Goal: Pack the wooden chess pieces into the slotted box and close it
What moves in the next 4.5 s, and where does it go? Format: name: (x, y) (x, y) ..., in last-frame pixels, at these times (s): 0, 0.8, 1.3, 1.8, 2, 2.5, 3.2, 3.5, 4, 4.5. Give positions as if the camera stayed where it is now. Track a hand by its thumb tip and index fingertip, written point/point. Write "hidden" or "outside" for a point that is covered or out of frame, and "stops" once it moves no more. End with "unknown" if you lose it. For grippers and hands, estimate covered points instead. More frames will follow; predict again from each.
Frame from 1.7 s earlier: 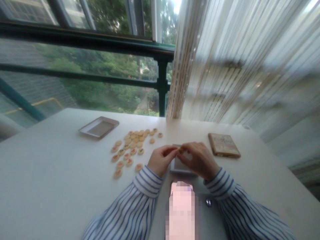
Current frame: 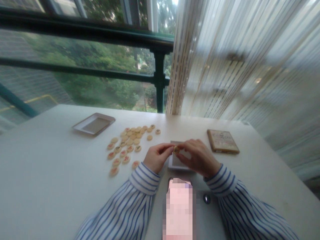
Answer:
round wooden chess piece with dark character: (177, 149) (177, 150) (179, 151) (179, 151) (179, 152) (180, 152) (187, 159) (186, 161) (186, 163) (186, 163)
left hand: (175, 149)/(176, 146) (176, 150)/(176, 148) (177, 152)/(177, 149) (177, 152)/(177, 150) (177, 152)/(177, 150) (174, 150)/(173, 148) (170, 153)/(169, 148) stops
right hand: (178, 155)/(178, 151) (179, 157)/(177, 150) (180, 158)/(178, 153) (180, 158)/(178, 153) (180, 158)/(178, 153) (184, 158)/(181, 153) (189, 161)/(188, 159) (189, 163)/(189, 161) (188, 165)/(188, 164) (187, 166)/(187, 165)

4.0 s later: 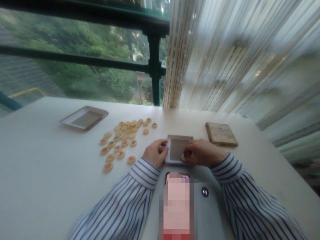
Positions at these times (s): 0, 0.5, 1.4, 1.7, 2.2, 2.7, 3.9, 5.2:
right hand: (186, 159)/(186, 158) (185, 160)/(185, 159) (189, 157)/(184, 157) (188, 158)/(183, 158) (187, 159)/(183, 159) (188, 159)/(183, 160) (188, 160)/(183, 161) (196, 146)/(201, 150)

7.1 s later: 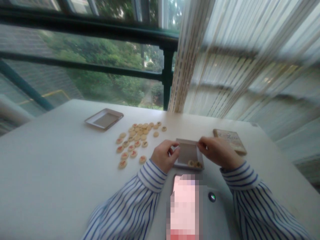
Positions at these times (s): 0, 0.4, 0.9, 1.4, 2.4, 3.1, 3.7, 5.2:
round wooden chess piece with red character: (156, 134) (156, 134) (156, 134) (156, 135) (153, 132) (150, 135) (150, 136) (154, 138)
left hand: (179, 149)/(179, 147) (152, 131)/(151, 128) (142, 136)/(142, 131) (144, 139)/(145, 134) (147, 140)/(147, 133) (150, 138)/(149, 133) (150, 140)/(150, 136) (117, 132)/(116, 128)
right hand: (200, 145)/(201, 148) (197, 145)/(196, 146) (175, 139)/(173, 136) (157, 137)/(156, 133) (151, 133)/(152, 134) (150, 133)/(149, 137) (149, 135)/(149, 136) (156, 137)/(154, 139)

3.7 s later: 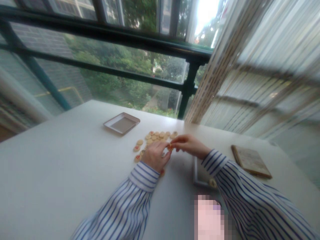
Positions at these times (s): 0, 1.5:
left hand: (170, 151)/(170, 146) (137, 139)/(135, 134)

